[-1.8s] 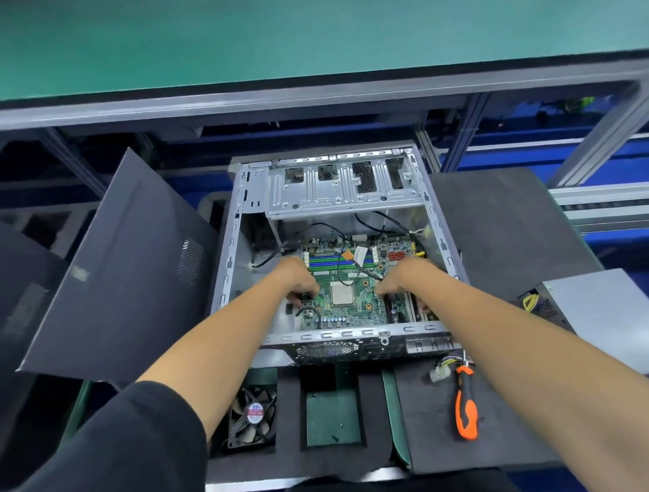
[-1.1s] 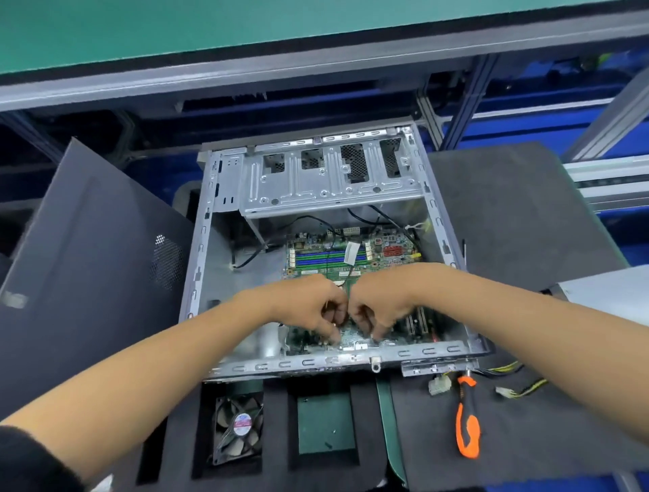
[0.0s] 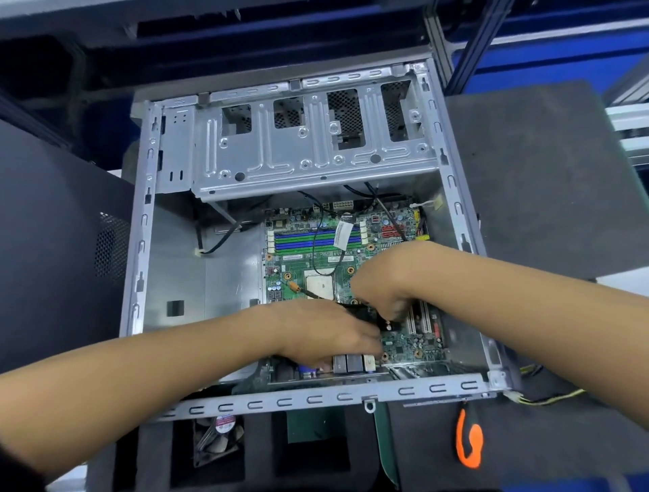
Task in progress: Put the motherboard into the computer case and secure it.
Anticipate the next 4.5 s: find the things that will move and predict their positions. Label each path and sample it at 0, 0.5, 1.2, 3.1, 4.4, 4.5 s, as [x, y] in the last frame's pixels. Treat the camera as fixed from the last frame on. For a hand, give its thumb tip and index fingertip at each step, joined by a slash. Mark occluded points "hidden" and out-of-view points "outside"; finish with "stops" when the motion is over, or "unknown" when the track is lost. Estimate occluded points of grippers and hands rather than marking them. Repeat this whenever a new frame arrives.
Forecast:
black cable with orange connector: [324, 299] [340, 303] [391, 242] stops
left hand: [338, 348]/[375, 343] [333, 349]/[377, 346] [292, 360]/[294, 346] [285, 365]/[284, 347] [314, 317]/[309, 313] [323, 331]/[317, 323]
right hand: [394, 305]/[391, 302] [392, 299]/[392, 295] [365, 363]/[355, 346] [355, 358]/[325, 361] [365, 346]/[342, 343] [372, 351]/[352, 342]

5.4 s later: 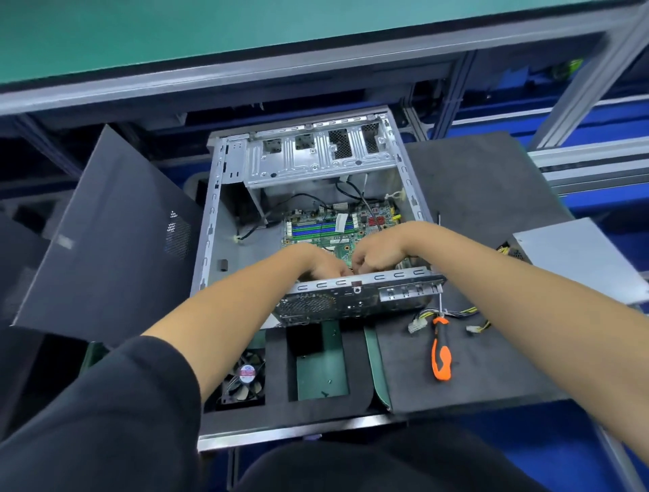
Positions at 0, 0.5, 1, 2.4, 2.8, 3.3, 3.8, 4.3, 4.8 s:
green motherboard: [343, 246] [349, 250] [351, 251] [349, 249] [350, 250] [349, 250] [349, 250] [354, 248] [357, 242]
left hand: [344, 298]/[347, 297] [353, 280]/[345, 265] [354, 273]/[344, 269] [352, 277]/[352, 269] [349, 293]/[348, 277] [345, 277]/[340, 268] [347, 286]/[343, 285] [354, 294]/[347, 297] [360, 293]/[364, 291]
right hand: [361, 272]/[369, 273] [371, 256]/[380, 269] [368, 252]/[378, 259] [370, 242]/[382, 248] [368, 237]/[380, 245] [364, 328]/[382, 325] [368, 310]/[389, 320] [367, 308]/[386, 314] [376, 319]/[391, 326]

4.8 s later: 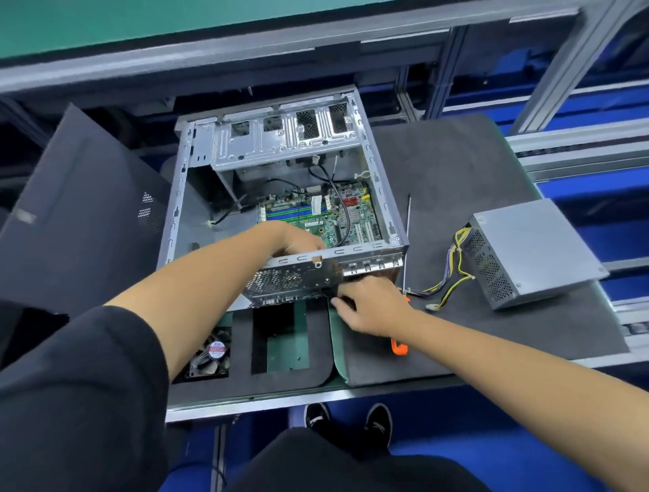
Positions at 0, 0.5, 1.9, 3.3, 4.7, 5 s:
green motherboard: [318, 223] [315, 237] stops
black cable with orange connector: [346, 223] [342, 237] [270, 224] [270, 224] [257, 199] [252, 195]
left hand: [320, 273]/[326, 271] [288, 247]/[298, 253] [269, 216]/[271, 214] [248, 216]/[247, 220] [261, 244]/[253, 247] [258, 243]/[250, 247]
right hand: [333, 298]/[349, 304] [309, 213]/[307, 225] [323, 256]/[314, 258] [294, 211]/[294, 210] [295, 254]/[297, 233] [299, 253]/[295, 232]

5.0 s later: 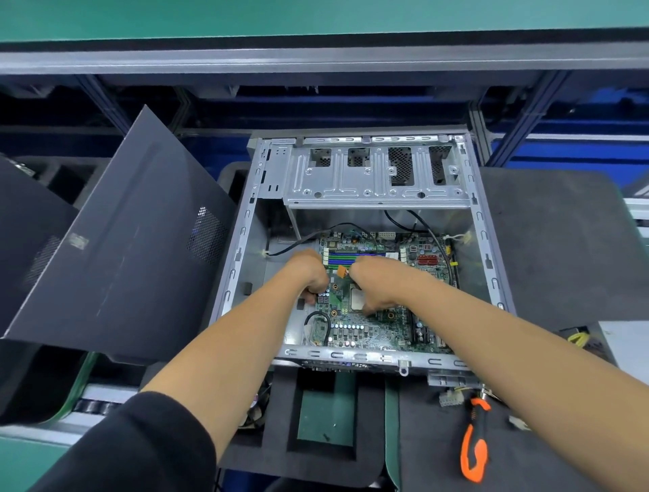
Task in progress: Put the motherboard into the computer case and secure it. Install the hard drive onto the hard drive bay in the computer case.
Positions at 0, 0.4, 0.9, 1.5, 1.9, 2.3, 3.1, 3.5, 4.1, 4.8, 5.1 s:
black cable with orange connector: [349, 276] [357, 257] [371, 231] [386, 272] [427, 317] [428, 321] [392, 294] [386, 287] [454, 260] [407, 283] [404, 285]
left hand: [314, 283]/[306, 286] [318, 286]/[312, 282] [308, 242]/[320, 242] [371, 275]/[374, 261] [370, 239]/[370, 238] [363, 319]/[399, 335] [402, 248]/[406, 251] [397, 252]/[408, 249] [451, 293]/[443, 283] [472, 349]/[478, 326] [469, 346]/[475, 322]
right hand: [363, 311]/[364, 287] [352, 273]/[361, 271] [365, 217]/[362, 237] [362, 278]/[381, 281] [424, 157]/[423, 192] [426, 157]/[435, 186] [437, 151]/[443, 182] [451, 147]/[446, 174] [450, 144]/[444, 171] [444, 147]/[444, 176] [443, 148]/[443, 175]

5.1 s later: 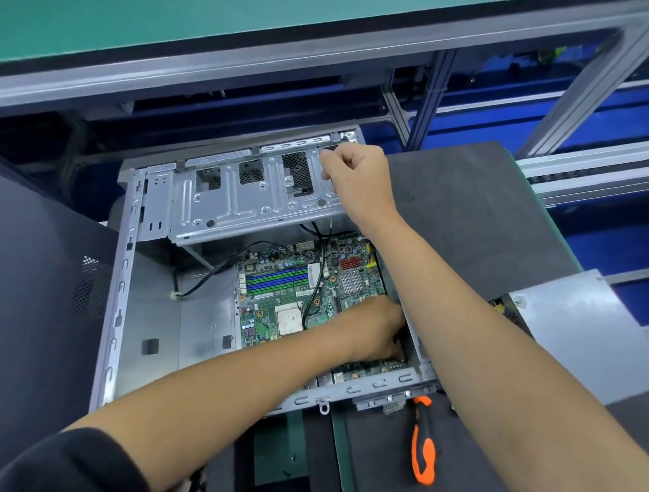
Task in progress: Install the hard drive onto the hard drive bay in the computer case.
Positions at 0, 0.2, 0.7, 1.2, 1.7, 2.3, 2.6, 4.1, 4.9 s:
black cable with orange connector: [305, 319] [305, 323] [307, 327] [338, 341] [344, 343] [308, 318] [314, 279] [329, 345] [329, 345]
left hand: [401, 347]/[404, 319] [403, 343]/[399, 322] [405, 345]/[396, 322] [386, 320]/[389, 322] [398, 327]/[394, 314] [398, 341]/[396, 323] [384, 323]/[380, 316] [380, 293]/[369, 303] [372, 264]/[367, 260]

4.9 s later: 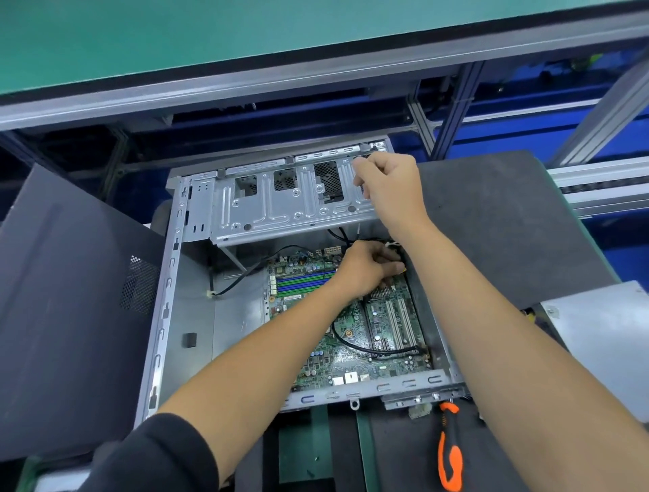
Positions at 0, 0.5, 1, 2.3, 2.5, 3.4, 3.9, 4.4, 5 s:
black cable with yellow connector: [393, 254] [376, 250] [371, 241] [384, 252] [382, 251] [368, 237] [382, 261] hidden hidden
left hand: [399, 270]/[393, 265] [380, 255]/[383, 254] [340, 239]/[344, 250] [384, 229]/[367, 228] [379, 230]/[368, 237] [364, 232]/[373, 235] [393, 270]/[392, 262] [388, 253]/[382, 253] [394, 262]/[390, 263]

